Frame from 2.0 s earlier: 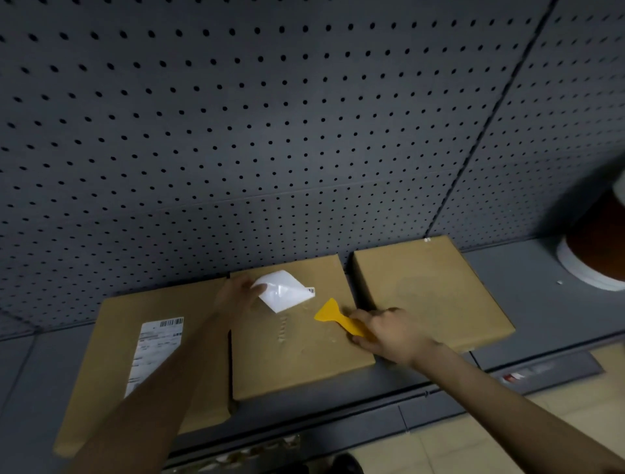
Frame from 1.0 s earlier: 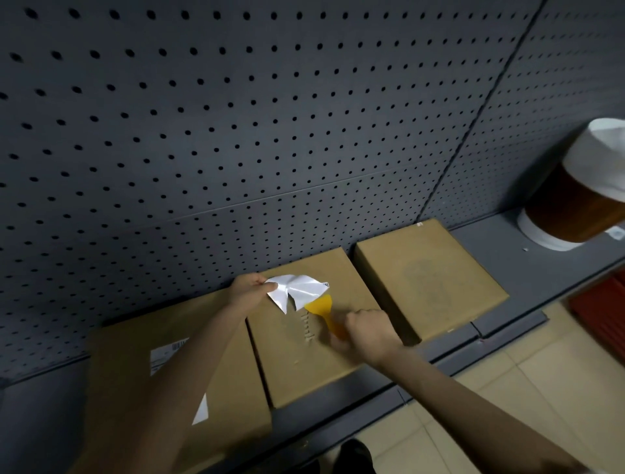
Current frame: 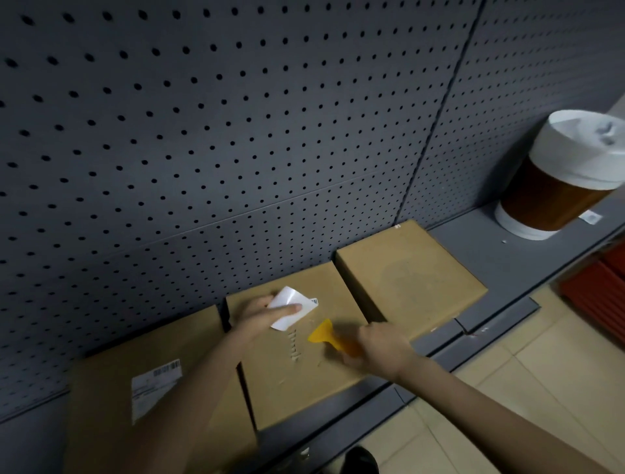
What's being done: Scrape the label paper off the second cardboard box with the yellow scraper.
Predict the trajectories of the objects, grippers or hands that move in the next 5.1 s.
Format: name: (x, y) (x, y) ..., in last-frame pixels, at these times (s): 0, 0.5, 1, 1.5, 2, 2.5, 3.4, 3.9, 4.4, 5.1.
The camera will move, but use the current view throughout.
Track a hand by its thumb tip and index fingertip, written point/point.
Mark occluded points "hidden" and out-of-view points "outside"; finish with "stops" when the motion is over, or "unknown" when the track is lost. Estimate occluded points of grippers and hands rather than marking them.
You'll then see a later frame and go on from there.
yellow plastic scraper: (328, 336) (326, 331) (309, 316) (319, 320) (309, 315) (306, 313) (325, 316) (330, 304) (322, 301) (306, 298)
white label paper: (292, 308) (287, 303) (285, 297) (285, 300) (284, 297) (282, 295) (284, 297) (290, 300) (284, 300) (278, 297)
left hand: (301, 305)/(290, 309) (290, 307)/(272, 309) (293, 301)/(273, 303) (290, 302)/(271, 303) (287, 301)/(273, 303) (284, 297)/(272, 300) (284, 297)/(272, 299) (301, 290)/(285, 299) (287, 288)/(276, 300) (281, 283)/(269, 293)
right hand: (340, 352)/(362, 348) (336, 343)/(357, 344) (316, 332)/(321, 323) (327, 331)/(328, 321) (315, 326)/(317, 314) (316, 325)/(314, 312) (336, 327)/(328, 313) (346, 301)/(330, 289) (335, 299)/(323, 292) (315, 295)/(318, 294)

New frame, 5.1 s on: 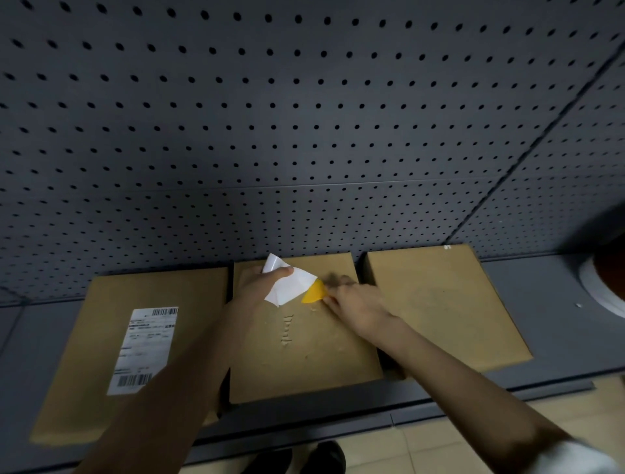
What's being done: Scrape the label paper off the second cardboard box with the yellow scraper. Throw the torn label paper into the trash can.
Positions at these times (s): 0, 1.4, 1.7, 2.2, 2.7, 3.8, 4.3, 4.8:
yellow plastic scraper: (316, 292) (412, 277) (609, 331) outside outside outside (303, 411) (160, 368)
white label paper: (288, 281) (389, 256) (575, 300) outside outside hidden hidden hidden
left hand: (294, 269)/(281, 274) (383, 205)/(403, 234) (549, 284)/(596, 280) outside outside (564, 271)/(565, 269) outside outside/(37, 468)
right hand: (325, 294)/(331, 292) (416, 285)/(403, 274) (620, 355)/(593, 338) outside outside outside (319, 431)/(315, 398) (170, 377)/(174, 353)

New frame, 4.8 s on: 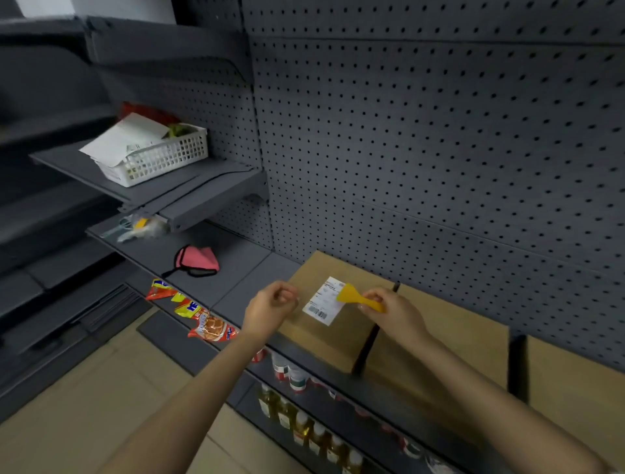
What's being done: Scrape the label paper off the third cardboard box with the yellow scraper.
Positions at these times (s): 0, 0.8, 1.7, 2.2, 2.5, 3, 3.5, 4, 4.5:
yellow plastic scraper: (354, 297) (351, 318) (290, 309) (290, 315) (288, 311) (289, 312) (316, 286) (330, 285) (336, 304)
left hand: (292, 301)/(299, 298) (302, 311)/(317, 296) (300, 306)/(320, 295) (304, 306)/(329, 287) (304, 308)/(327, 298) (302, 307)/(326, 298) (313, 283)/(324, 288) (291, 306)/(302, 299) (306, 308)/(307, 306)
right hand: (359, 303)/(362, 296) (348, 327)/(358, 320) (291, 315)/(298, 306) (290, 320)/(300, 322) (290, 316)/(300, 316) (291, 314)/(301, 312) (313, 290)/(328, 280) (329, 292)/(341, 281) (337, 312)/(348, 302)

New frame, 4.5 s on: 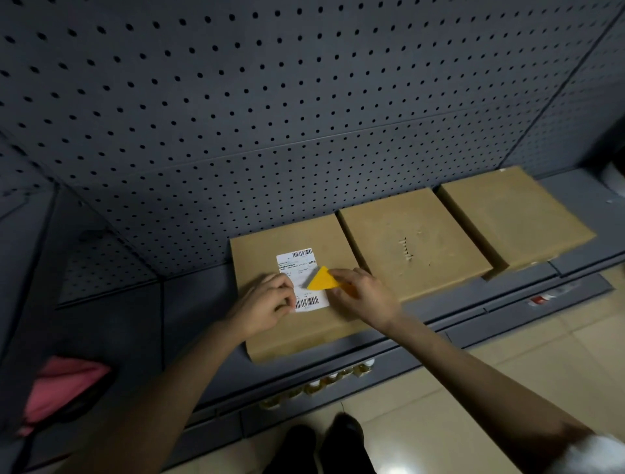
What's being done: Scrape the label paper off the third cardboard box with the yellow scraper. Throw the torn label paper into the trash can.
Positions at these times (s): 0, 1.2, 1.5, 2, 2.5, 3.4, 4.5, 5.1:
yellow plastic scraper: (324, 281) (352, 288) (352, 289) (352, 289) (351, 290) (349, 275) outside outside
white barcode shipping label: (301, 277) (301, 277) (311, 276) (310, 273) (311, 259) (301, 265) stops
torn white label scrap: hidden hidden hidden hidden (315, 278) (331, 207) outside outside
left hand: (295, 310)/(292, 307) (296, 313)/(301, 299) (302, 297)/(301, 294) (300, 287)/(301, 287) (301, 266)/(299, 266) (318, 205)/(322, 202) outside outside
right hand: (335, 287)/(330, 268) (362, 293)/(355, 272) (362, 294)/(355, 272) (360, 293)/(355, 273) (361, 294)/(356, 273) (363, 280)/(354, 259) outside outside

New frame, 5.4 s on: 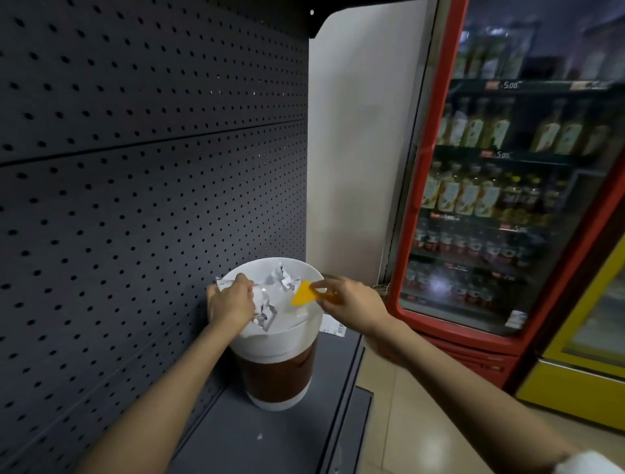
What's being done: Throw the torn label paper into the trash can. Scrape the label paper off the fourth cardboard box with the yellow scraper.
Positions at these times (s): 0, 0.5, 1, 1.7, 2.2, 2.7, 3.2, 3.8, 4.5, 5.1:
yellow plastic scraper: (307, 294) (324, 303) (298, 316) hidden hidden hidden hidden hidden hidden hidden
torn white label scrap: (227, 284) (255, 309) (252, 297) hidden hidden hidden hidden hidden hidden hidden
left hand: (244, 290)/(246, 286) (239, 291)/(251, 297) (234, 295)/(235, 266) unknown
right hand: (317, 297)/(311, 285) (335, 305)/(328, 290) (310, 319)/(301, 302) unknown

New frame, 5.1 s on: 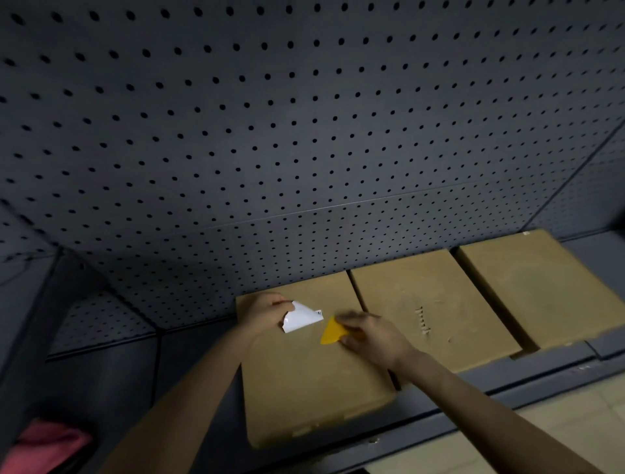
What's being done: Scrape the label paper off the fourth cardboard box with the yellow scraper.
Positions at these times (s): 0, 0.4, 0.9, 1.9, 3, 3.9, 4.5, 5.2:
yellow plastic scraper: (334, 332) (331, 330) (331, 333) (321, 333) (307, 333) (300, 334) (308, 334) (251, 329)
white barcode shipping label: (302, 317) (304, 322) (302, 323) (302, 320) (284, 315) (285, 317) (283, 314) (225, 306)
left hand: (292, 306)/(294, 307) (316, 305)/(310, 308) (302, 313)/(303, 315) (298, 302)/(300, 307) (273, 304)/(272, 302) (275, 315)/(270, 311) (271, 310)/(267, 306) (215, 297)/(218, 291)
right hand: (341, 336)/(334, 313) (340, 343)/(334, 309) (350, 352)/(346, 334) (329, 354)/(336, 340) (316, 349)/(312, 333) (310, 347)/(303, 332) (318, 342)/(308, 326) (263, 340)/(255, 321)

